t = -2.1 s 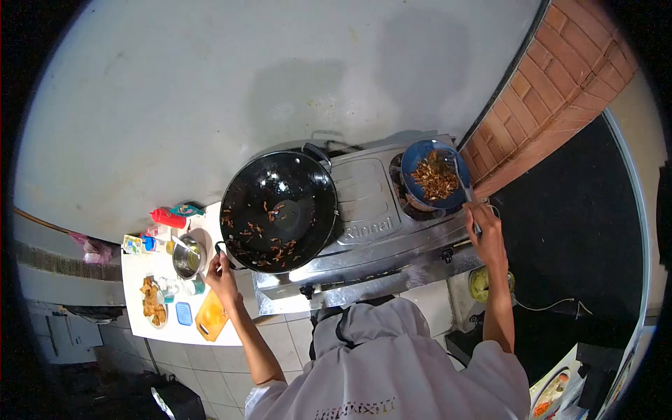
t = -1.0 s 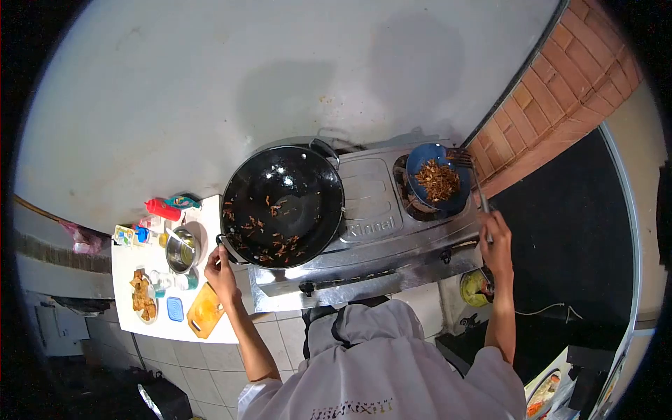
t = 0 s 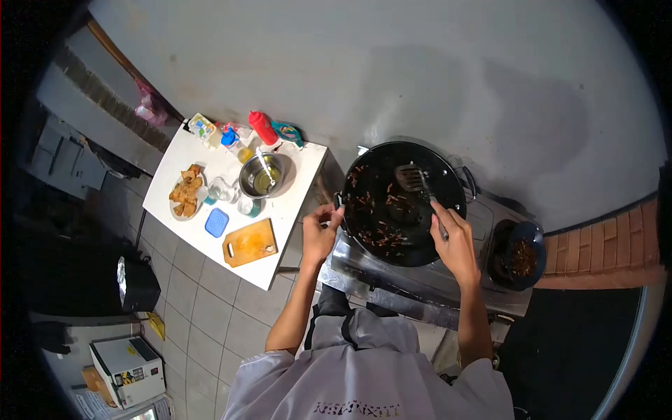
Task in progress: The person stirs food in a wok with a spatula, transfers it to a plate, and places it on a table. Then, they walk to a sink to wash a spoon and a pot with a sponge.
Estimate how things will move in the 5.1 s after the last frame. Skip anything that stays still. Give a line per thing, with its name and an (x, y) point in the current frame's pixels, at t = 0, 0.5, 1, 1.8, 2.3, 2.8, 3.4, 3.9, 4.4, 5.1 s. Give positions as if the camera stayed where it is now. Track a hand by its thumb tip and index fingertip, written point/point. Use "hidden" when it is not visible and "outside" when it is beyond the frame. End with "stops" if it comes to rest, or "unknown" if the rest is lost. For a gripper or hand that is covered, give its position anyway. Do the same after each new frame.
slotted metal spatula: (426, 191) (425, 200) (385, 186) (383, 182) (385, 213) (396, 218) (406, 210) (411, 221) (411, 229) (415, 226)
small batch of fried shallots: (378, 223) (378, 223) (369, 208) (368, 204) (374, 226) stops
left hand: (343, 206)/(337, 206) (346, 210)/(336, 212) (347, 212)/(337, 210) (346, 210)/(337, 207) (342, 203)/(335, 204) (340, 200)/(335, 197) (338, 197)/(332, 193) stops
right hand: (435, 214)/(434, 199) (439, 187)/(441, 195) (404, 177)/(407, 184) (393, 219)/(393, 203) (402, 257)/(400, 237) (411, 254)/(409, 233) (423, 240)/(420, 222) (428, 253)/(425, 236) (429, 260)/(424, 245) (435, 255)/(429, 246)

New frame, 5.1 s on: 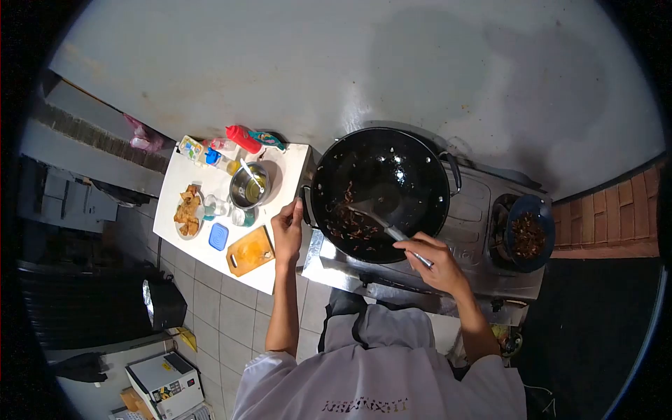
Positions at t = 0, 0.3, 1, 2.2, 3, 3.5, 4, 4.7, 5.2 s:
slotted metal spatula: (382, 223) (381, 186) (376, 223) (356, 194) (367, 220) (379, 222) (378, 216) (354, 212) (358, 220)
right hand: (409, 251)/(399, 242) (401, 216)/(395, 201) (401, 252)/(391, 240) (372, 197)/(371, 190) (395, 245)/(387, 234) (418, 241)/(410, 234) (420, 236)/(412, 229) (361, 201)/(366, 199) (369, 222)/(370, 214)

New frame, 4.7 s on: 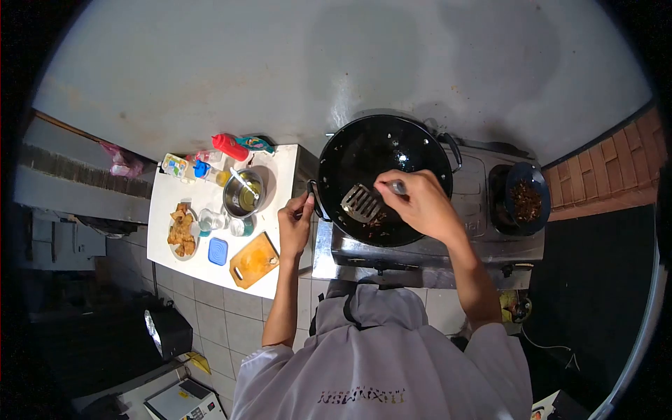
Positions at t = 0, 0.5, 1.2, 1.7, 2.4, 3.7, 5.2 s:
slotted metal spatula: (375, 196) (380, 204) (390, 212) (416, 192) (391, 187) (378, 187) (387, 199)
small batch of fried shallots: (371, 218) (367, 215) (368, 212) (365, 210) (349, 203) (333, 180) (344, 191)
right hand: (381, 185)/(384, 182) (391, 204)/(390, 196) (404, 217)/(403, 209) (429, 162)/(438, 177) (421, 146)/(416, 161) (426, 170)/(413, 176) (436, 181)/(423, 187)

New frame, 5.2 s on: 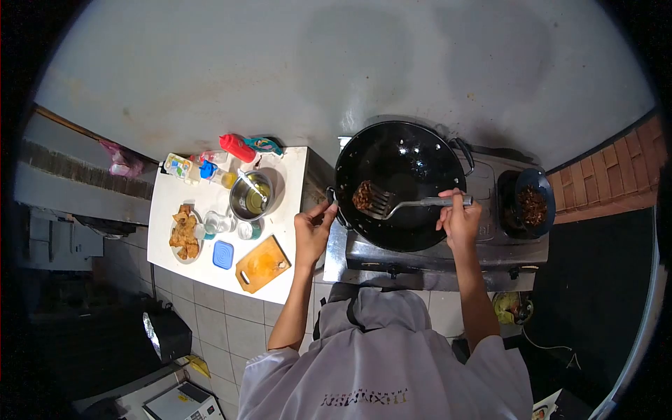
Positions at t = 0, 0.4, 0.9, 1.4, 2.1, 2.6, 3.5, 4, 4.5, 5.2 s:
slotted metal spatula: (406, 204) (393, 201) (408, 199) (419, 191) (422, 197) (422, 196) (403, 188) stops
small batch of fried shallots: (363, 195) (350, 190) (366, 188) (376, 180) (386, 195) (387, 194) (361, 192) (351, 187) stops
left hand: (335, 203)/(330, 198) (336, 204)/(332, 199) (335, 204)/(331, 201) (330, 193)/(326, 187) (327, 179)/(331, 185) (327, 170)/(331, 172) (334, 208)/(325, 204) (330, 195)/(325, 187) (346, 195)/(340, 183) (367, 190)/(347, 175)
right hand: (455, 187)/(442, 193) (443, 185)/(429, 190) (456, 185)/(442, 190) (469, 183)/(456, 186) (456, 179)/(446, 189) (454, 177)/(444, 189) (441, 161)/(431, 173) stops

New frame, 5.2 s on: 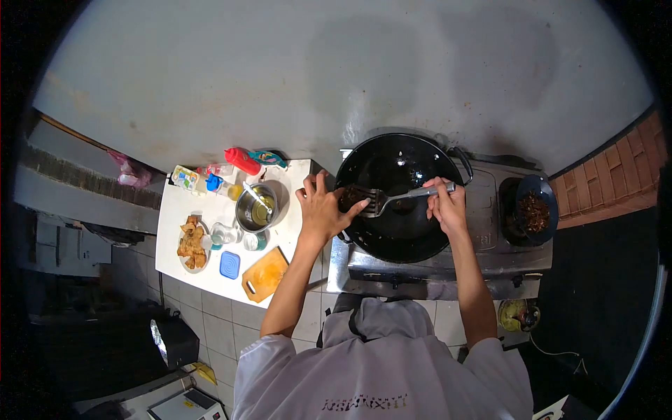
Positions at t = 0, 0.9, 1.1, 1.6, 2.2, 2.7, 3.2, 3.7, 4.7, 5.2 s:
slotted metal spatula: (397, 197) (397, 199) (398, 200) (396, 200) (398, 201) (407, 201) (434, 196) (410, 199) (397, 190) (396, 189)
small batch of fried shallots: (352, 197) (353, 200) (355, 201) (355, 200) (355, 200) (364, 201) (395, 197) (372, 202) (353, 188) (351, 186)
left hand: (365, 203)/(345, 188) (335, 199)/(336, 196) (339, 201)/(338, 199) (339, 199)/(339, 195) (333, 194)/(338, 188) (339, 201)/(337, 192) (349, 201)/(340, 197) (342, 197)/(332, 194) (334, 196)/(344, 183) (330, 187)/(341, 173)
right hand: (438, 176)/(427, 185) (438, 177)/(427, 187) (438, 179)/(427, 188) (438, 180)/(427, 188) (441, 182)/(429, 190) (448, 184)/(436, 191) (469, 181)/(459, 187) (441, 180)/(433, 187) (438, 173)/(426, 181) (439, 173)/(426, 181)

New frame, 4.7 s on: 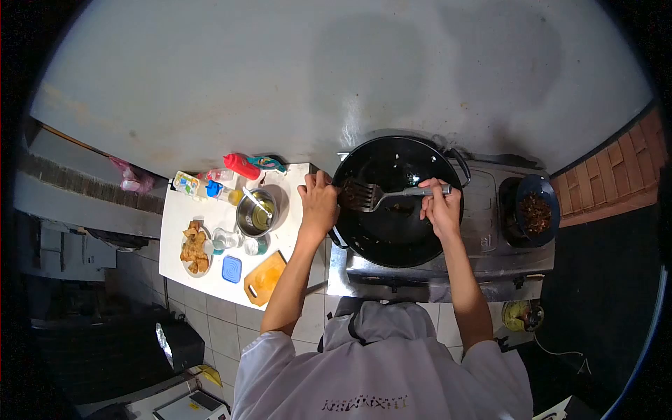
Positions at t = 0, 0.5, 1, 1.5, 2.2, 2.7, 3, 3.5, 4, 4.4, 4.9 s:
slotted metal spatula: (393, 194) (392, 194) (392, 193) (395, 194) (399, 193) (392, 190) (392, 191) (482, 216) (570, 228) (571, 224) (541, 209)
small batch of fried shallots: (349, 193) (347, 191) (351, 191) (353, 190) (358, 192) (350, 186) (350, 188) (435, 200) (554, 211) hidden hidden
left hand: (330, 201)/(340, 188) (326, 192)/(336, 178) (335, 191)/(346, 183) (326, 186)/(336, 176) (329, 185)/(336, 176) (335, 185)/(342, 175) (329, 179)/(334, 167) (370, 189)/(360, 183) (480, 242)/(478, 227) (381, 220)/(379, 214) (323, 235)/(312, 226)
right hand: (434, 176)/(422, 185) (435, 176)/(422, 184) (436, 177)/(422, 184) (438, 180)/(426, 187) (436, 179)/(424, 185) (433, 179)/(420, 184) (434, 180)/(421, 185) (535, 217)/(520, 219) (583, 245)/(577, 244) (568, 256)/(572, 245) (570, 253)/(566, 242)

